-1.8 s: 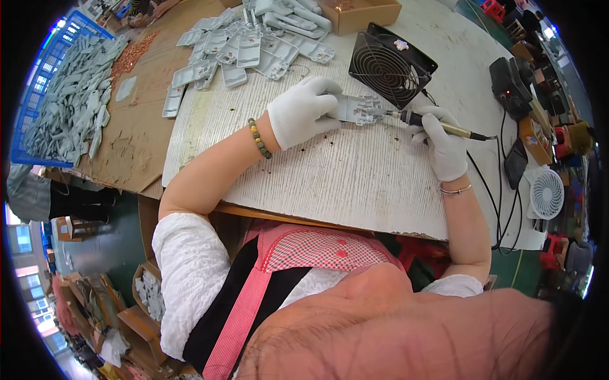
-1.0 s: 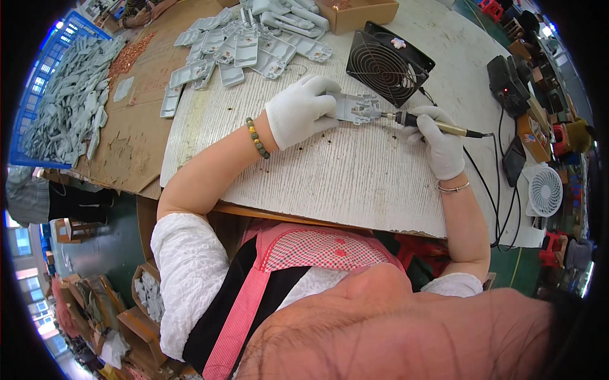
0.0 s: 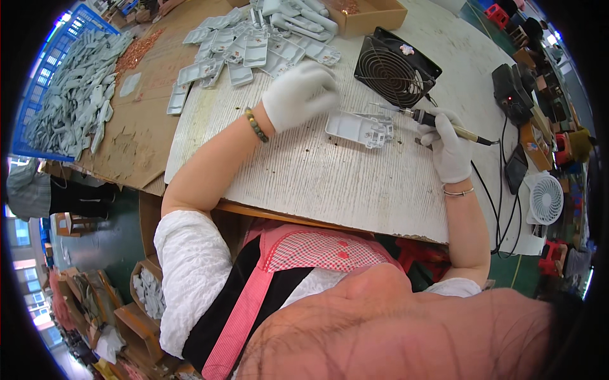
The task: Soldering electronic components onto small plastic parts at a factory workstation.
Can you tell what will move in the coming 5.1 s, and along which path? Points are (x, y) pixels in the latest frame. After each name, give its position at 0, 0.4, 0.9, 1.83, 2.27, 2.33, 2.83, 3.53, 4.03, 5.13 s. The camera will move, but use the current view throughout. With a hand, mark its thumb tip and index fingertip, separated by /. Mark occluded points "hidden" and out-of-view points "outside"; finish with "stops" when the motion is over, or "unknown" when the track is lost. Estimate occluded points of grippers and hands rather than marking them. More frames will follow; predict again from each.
gray plastic housing: (275, 65) (293, 70) (315, 78) (359, 112) (359, 112) (359, 112) (359, 111) (359, 112) (359, 112) (352, 110)
gray plastic housing: (256, 50) (256, 50) (256, 50) (256, 50) (256, 50) (256, 50) (256, 50) (256, 50) (256, 50) (290, 60)
left hand: (329, 101)/(328, 92) (305, 85)/(315, 73) (304, 82)/(313, 73) (333, 126)/(345, 117) (333, 126)/(345, 118) (333, 126)/(345, 118) (330, 126)/(345, 118) (329, 126)/(345, 118) (329, 126)/(345, 118) (278, 71)/(274, 67)

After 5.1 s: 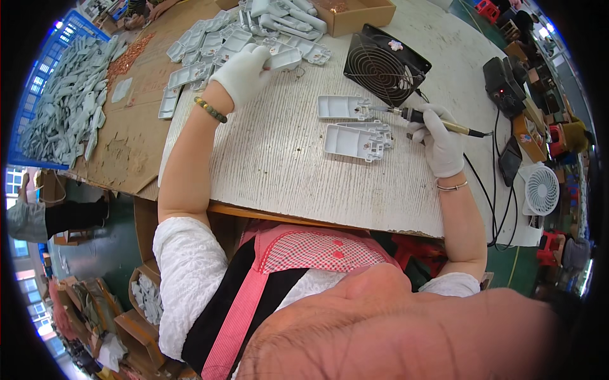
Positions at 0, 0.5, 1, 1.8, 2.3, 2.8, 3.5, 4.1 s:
gray plastic housing: (279, 60) (310, 86) (293, 85) (345, 109) stops
thin solder wire: (301, 71) hidden hidden (324, 95) stops
left hand: (267, 71)/(264, 67) (306, 92)/(297, 85) (291, 75)/(299, 52) (329, 100)/(322, 92) stops

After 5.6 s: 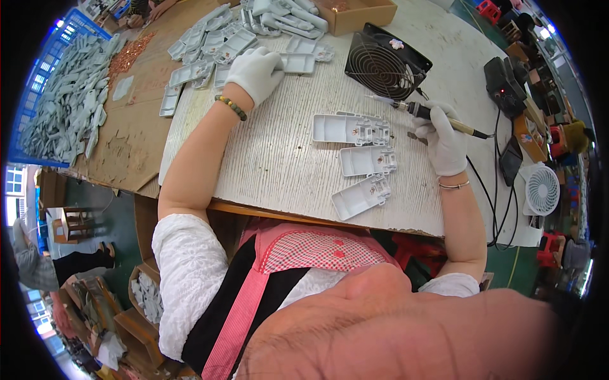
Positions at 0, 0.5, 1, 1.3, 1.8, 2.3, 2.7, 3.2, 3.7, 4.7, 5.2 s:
soldering iron: (438, 117) (437, 117) (436, 118) (431, 118) (427, 119) (425, 119) (425, 119) (423, 121) (426, 121) (434, 118) (429, 118)
gray plastic housing: (291, 64) (303, 68) (306, 80) (336, 100) (340, 106) (341, 105) (341, 106) (341, 105) (341, 106) hidden hidden
gray plastic housing: (310, 48) (310, 48) (310, 48) (310, 48) (310, 48) (310, 48) (310, 48) (310, 48) (310, 48) (342, 102) (345, 103)
thin solder wire: hidden hidden hidden hidden (325, 92) (325, 91) (325, 92) (325, 91) (325, 91) (304, 74) (293, 66)
left hand: (275, 72)/(274, 67) (303, 78)/(296, 63) (299, 68)/(300, 55) (326, 90)/(317, 87) (331, 94)/(321, 90) (329, 94)/(321, 90) (330, 95)/(321, 91) (330, 94)/(321, 91) (331, 94)/(323, 88) (329, 111)/(319, 104) (331, 113)/(318, 106)
right hand: (434, 111)/(427, 105) (433, 111)/(426, 105) (432, 112)/(424, 106) (427, 111)/(418, 107) (418, 114)/(411, 109) (417, 114)/(409, 109) (417, 114)/(409, 109) (415, 117)/(408, 111) (417, 115)/(409, 111) (429, 110)/(420, 104) (421, 113)/(413, 108)

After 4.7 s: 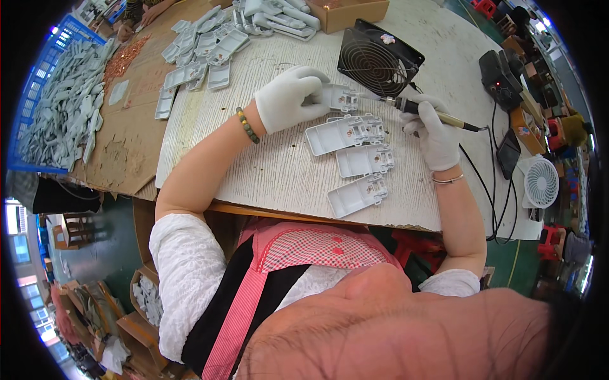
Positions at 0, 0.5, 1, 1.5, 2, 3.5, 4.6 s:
soldering iron: (428, 112) (423, 113) (422, 114) (420, 116) (424, 112) (436, 99) (434, 98)
gray plastic housing: (357, 196) (357, 196) (357, 196) (357, 196) (357, 196) (300, 115) hidden
thin solder wire: (297, 72) (286, 64) (286, 64) (286, 64) (286, 64) hidden hidden
left hand: (323, 108)/(312, 101) (325, 110)/(312, 104) (326, 110)/(313, 104) (326, 111)/(311, 105) (326, 111)/(311, 105) (288, 124)/(287, 110) (266, 126)/(261, 105)

